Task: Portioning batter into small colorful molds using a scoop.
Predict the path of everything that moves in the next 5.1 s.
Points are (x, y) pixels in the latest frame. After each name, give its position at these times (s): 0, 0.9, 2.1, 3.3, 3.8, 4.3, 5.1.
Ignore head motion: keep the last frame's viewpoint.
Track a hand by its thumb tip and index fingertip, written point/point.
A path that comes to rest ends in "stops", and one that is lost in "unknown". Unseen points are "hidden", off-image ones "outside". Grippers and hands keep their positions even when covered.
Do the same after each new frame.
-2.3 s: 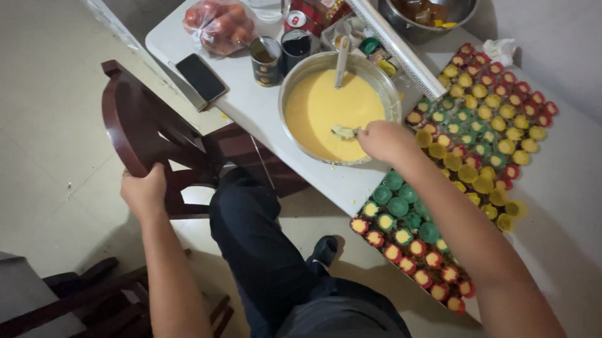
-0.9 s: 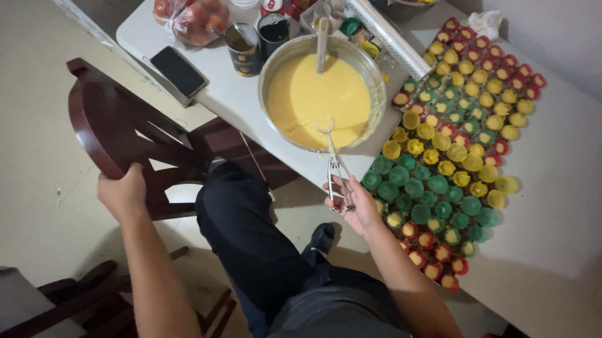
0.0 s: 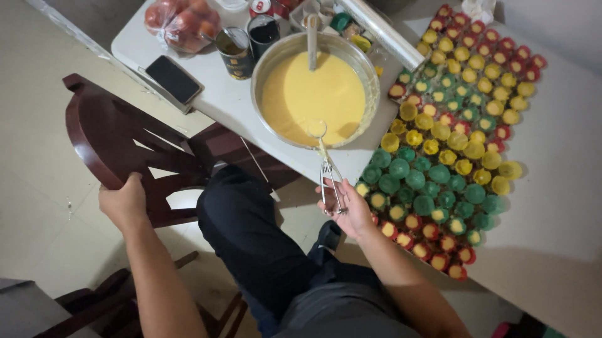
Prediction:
metal spring-handled scoop: (326, 165) (329, 170) (339, 178) (443, 252) (445, 245) (442, 244) (438, 252)
left hand: (135, 173)/(121, 173) (133, 183)/(121, 173) (134, 183)/(121, 175) (130, 181)/(126, 176) (135, 187)/(129, 176) (134, 188)/(126, 179) (129, 184)/(127, 176)
right hand: (346, 180)/(324, 180) (343, 177)/(315, 180) (357, 186)/(327, 189) (455, 270)/(435, 278) (451, 266)/(439, 263) (447, 264)/(440, 265) (449, 266)/(427, 263)

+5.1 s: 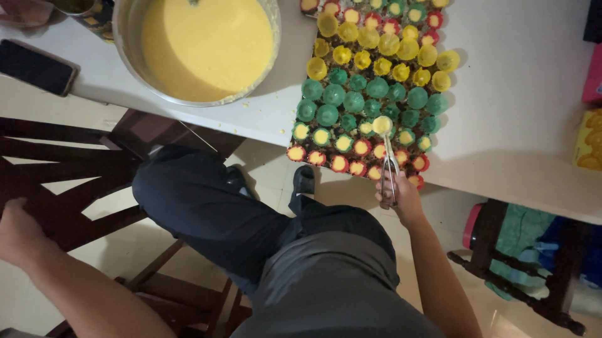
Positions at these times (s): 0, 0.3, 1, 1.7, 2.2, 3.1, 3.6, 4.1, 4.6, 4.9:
metal spring-handled scoop: (388, 160) (389, 159) (368, 144) (368, 142) (370, 139) (370, 139) (218, 36) (198, 46) (234, 89) (242, 96)
left hand: (25, 204)/(21, 195) (27, 205)/(15, 197) (30, 205)/(8, 198) (28, 206)/(2, 200) (26, 202)/(2, 199) (29, 198)/outside (23, 200)/(6, 202) (14, 202)/outside stops
right hand: (401, 170)/(381, 174) (404, 169)/(380, 174) (377, 162)/(379, 162) (376, 161)/(380, 163) (380, 160)/(381, 162) (390, 151)/(359, 157) (217, 35)/(244, 40) (213, 28)/(218, 56) (257, 90)/(236, 108) (264, 98)/(245, 110)

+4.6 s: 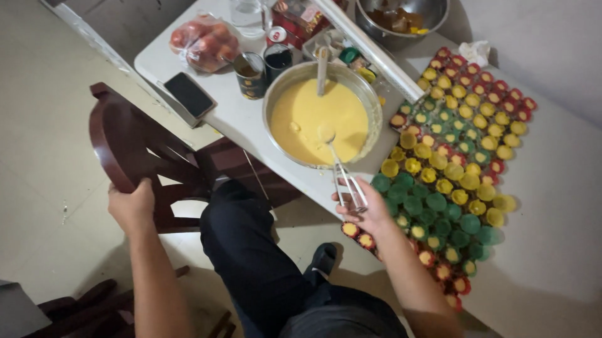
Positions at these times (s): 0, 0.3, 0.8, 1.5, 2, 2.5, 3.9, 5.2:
metal spring-handled scoop: (340, 168) (340, 175) (341, 180) (342, 182) (339, 185) (346, 180) (352, 193) (406, 242)
left hand: (145, 182)/(128, 178) (147, 181)/(129, 177) (145, 182)/(127, 176) (145, 180)/(127, 175) (146, 180)/(129, 175) (147, 180)/(128, 176) (145, 178)/(131, 174) (143, 183)/(124, 165)
right hand: (357, 176)/(334, 181) (358, 183)/(336, 185) (355, 191)/(335, 192) (357, 193)/(337, 195) (355, 193)/(334, 196) (362, 194)/(338, 194) (369, 202)/(348, 203) (415, 259)/(401, 259)

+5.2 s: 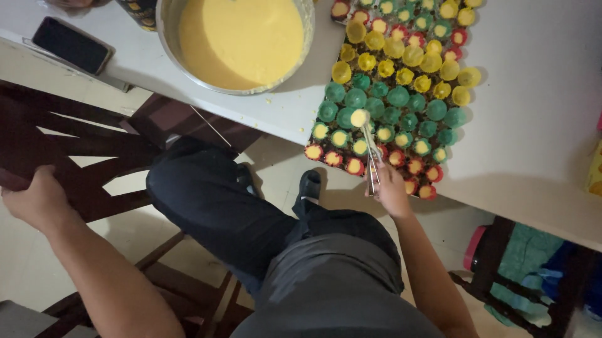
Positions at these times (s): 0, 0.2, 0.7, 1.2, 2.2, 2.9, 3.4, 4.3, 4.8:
metal spring-handled scoop: (371, 150) (369, 147) (368, 148) (367, 147) (369, 150) (354, 134) (347, 136) stops
right hand: (383, 165)/(369, 168) (377, 162)/(366, 164) (376, 164)/(370, 170) (375, 165)/(371, 173) (382, 163)/(367, 164) (362, 155)/(358, 162) (358, 155)/(361, 153) stops

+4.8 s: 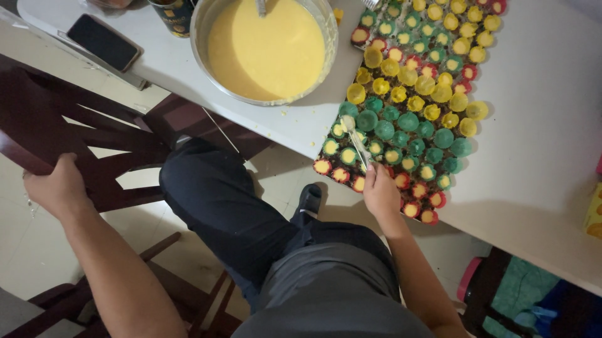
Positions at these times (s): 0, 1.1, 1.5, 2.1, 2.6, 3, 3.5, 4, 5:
metal spring-handled scoop: (359, 147) (365, 157) (350, 78) (248, 60) (271, 51) (248, 67) (278, 91) (283, 116) (286, 121)
left hand: (72, 159)/(49, 149) (67, 157)/(47, 155) (65, 156)/(49, 154) (67, 161)/(54, 166) (65, 162)/(50, 165) (64, 162)/(48, 167) (63, 162)/(49, 165) (58, 160)/(44, 162) (63, 160)/(48, 157)
right hand: (370, 167)/(370, 168) (382, 167)/(362, 173) (372, 95)/(360, 106) (263, 43)/(261, 71) (285, 40)/(285, 61) (259, 48)/(262, 74) (309, 93)/(286, 112) (301, 126)/(280, 130) (302, 132)/(283, 136)

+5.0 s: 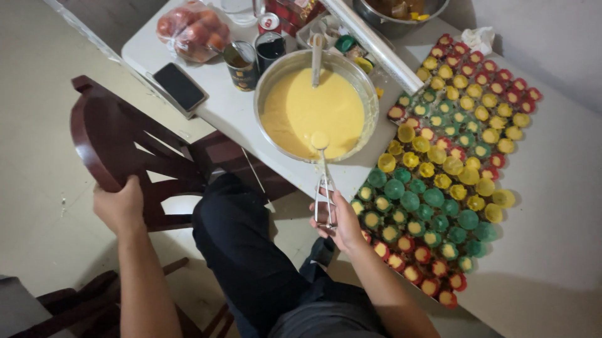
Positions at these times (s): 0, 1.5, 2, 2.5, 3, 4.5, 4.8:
metal spring-handled scoop: (325, 180) (343, 179) (348, 182) (396, 204) (403, 208) (398, 205) (397, 207)
right hand: (339, 193)/(320, 193) (358, 192)/(337, 190) (363, 195)/(341, 194) (411, 223)/(389, 217) (408, 226)/(398, 234) (402, 223)/(396, 226) (406, 223)/(394, 220)

